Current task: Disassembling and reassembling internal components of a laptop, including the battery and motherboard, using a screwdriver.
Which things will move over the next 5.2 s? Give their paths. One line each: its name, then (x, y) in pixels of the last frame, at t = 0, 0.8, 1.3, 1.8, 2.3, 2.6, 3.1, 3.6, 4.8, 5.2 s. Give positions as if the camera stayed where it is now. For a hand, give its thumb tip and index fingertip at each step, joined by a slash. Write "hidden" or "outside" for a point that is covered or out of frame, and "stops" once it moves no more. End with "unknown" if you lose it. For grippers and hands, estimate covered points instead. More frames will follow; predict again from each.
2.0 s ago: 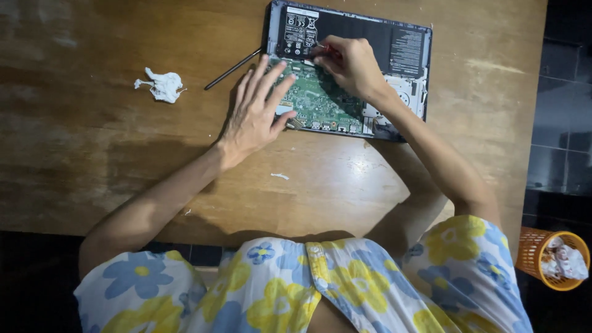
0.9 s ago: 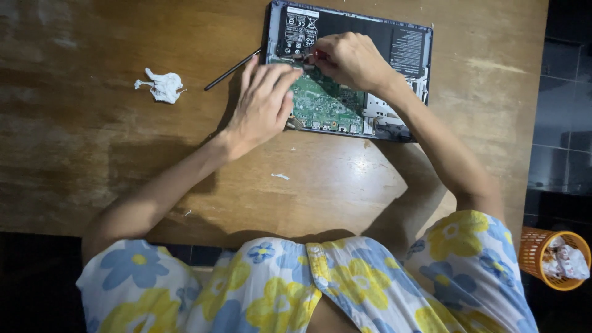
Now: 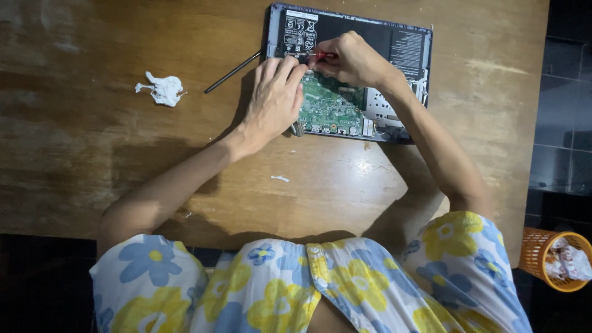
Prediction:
red-handled screwdriver: (324, 56) (347, 81) (349, 85) (343, 84) (344, 84) (344, 85) (350, 81) hidden hidden hidden
left hand: (299, 84)/(304, 69) (318, 82)/(318, 54) (337, 70)/(334, 78) (326, 66)/(319, 64) (305, 61)/(310, 57) (304, 61)/(310, 55) (303, 65)/(304, 58) (253, 41)/(269, 28) (255, 56)/(272, 52) (258, 57)/(273, 53)
right hand: (314, 68)/(314, 66) (344, 88)/(342, 95) (345, 90)/(338, 104) (342, 84)/(326, 102) (342, 91)/(345, 84) (342, 93)/(342, 86) (343, 84)/(343, 82) (307, 35)/(311, 41) (294, 32)/(286, 30) (298, 29)/(274, 17)

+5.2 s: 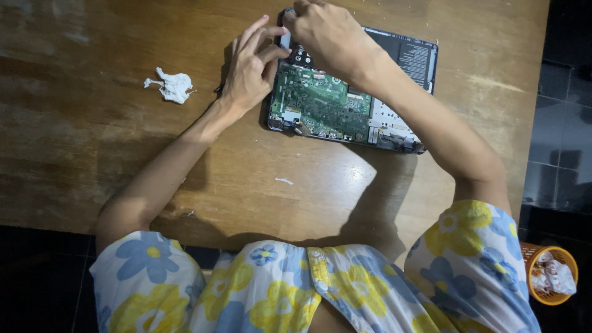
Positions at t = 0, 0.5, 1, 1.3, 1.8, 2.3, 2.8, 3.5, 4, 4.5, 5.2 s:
right hand: (314, 35)/(292, 21) (308, 26)/(307, 33) (288, 42)/(312, 37) (291, 37)/(297, 31) (289, 32)/(297, 15) (297, 30)/(292, 11) (308, 27)/(298, 28) (293, 40)/(296, 18) (298, 23)/(292, 23) (291, 34)/(295, 30) (296, 27)/(294, 30)

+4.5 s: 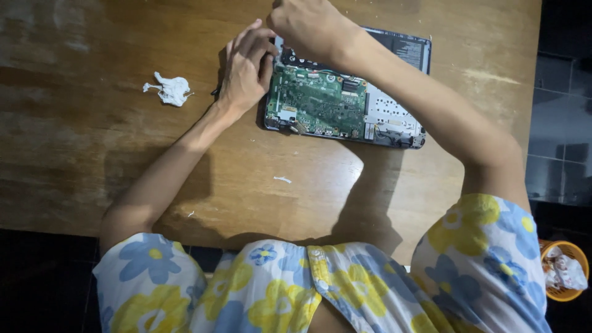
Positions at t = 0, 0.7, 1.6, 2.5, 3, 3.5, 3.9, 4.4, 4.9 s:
red-handled screwdriver: hidden hidden (289, 43) (293, 39) (295, 37) (316, 53) (335, 67) (364, 88) (367, 99)
left hand: (267, 55)/(274, 52) (267, 55)/(276, 54) (266, 59)/(281, 50) (267, 56)/(279, 51) (266, 60)/(280, 52) (266, 57)/(281, 53) (265, 55)/(276, 49) (308, 73)/(315, 69) (347, 91)/(347, 90)
right hand: (284, 36)/(287, 31) (288, 28)/(286, 32) (287, 47)/(284, 23) (279, 37)/(288, 29) (291, 35)/(300, 34) (292, 24)/(307, 32) (353, 58)/(359, 66) (364, 91)/(363, 95) (365, 99)/(366, 105)

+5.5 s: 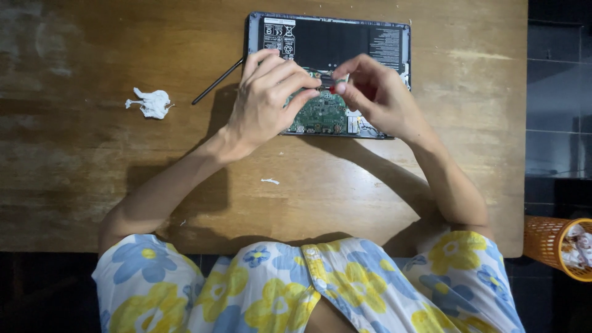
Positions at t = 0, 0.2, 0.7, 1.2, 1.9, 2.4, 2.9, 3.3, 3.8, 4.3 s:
red-handled screwdriver: (336, 90) (335, 89) (334, 92) (357, 78) (353, 82) (364, 81) (442, 62) (434, 60) (433, 58) (436, 56)
left hand: (321, 91)/(317, 85) (325, 93)/(321, 83) (321, 86)/(321, 87) (304, 65)/(305, 62) (310, 74)/(306, 64) (321, 79)/(318, 69) (377, 85)/(393, 64) (384, 81)/(395, 62) (368, 75)/(400, 64) (372, 73)/(399, 57)
right hand: (336, 86)/(336, 85) (334, 90)/(339, 86) (335, 100)/(341, 96) (357, 85)/(364, 82) (355, 87)/(360, 85) (365, 87)/(370, 83) (443, 58)/(448, 58) (438, 54)/(438, 58) (435, 51)/(438, 54) (441, 49)/(441, 53)

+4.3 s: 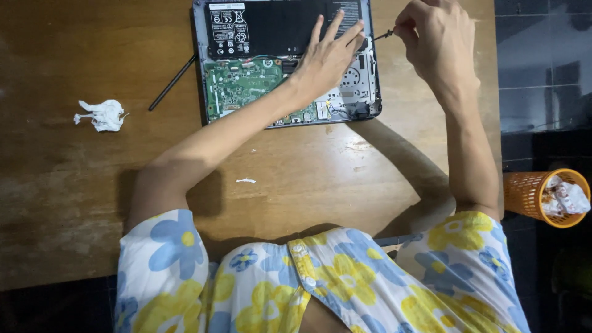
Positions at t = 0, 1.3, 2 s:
red-handled screwdriver: (398, 31) (389, 33) (386, 35)
left hand: (335, 55)/(361, 35) (354, 52)/(360, 41) (357, 53)/(353, 49)
right hand: (402, 23)/(402, 27) (391, 22)/(395, 27) (384, 31)/(400, 24)

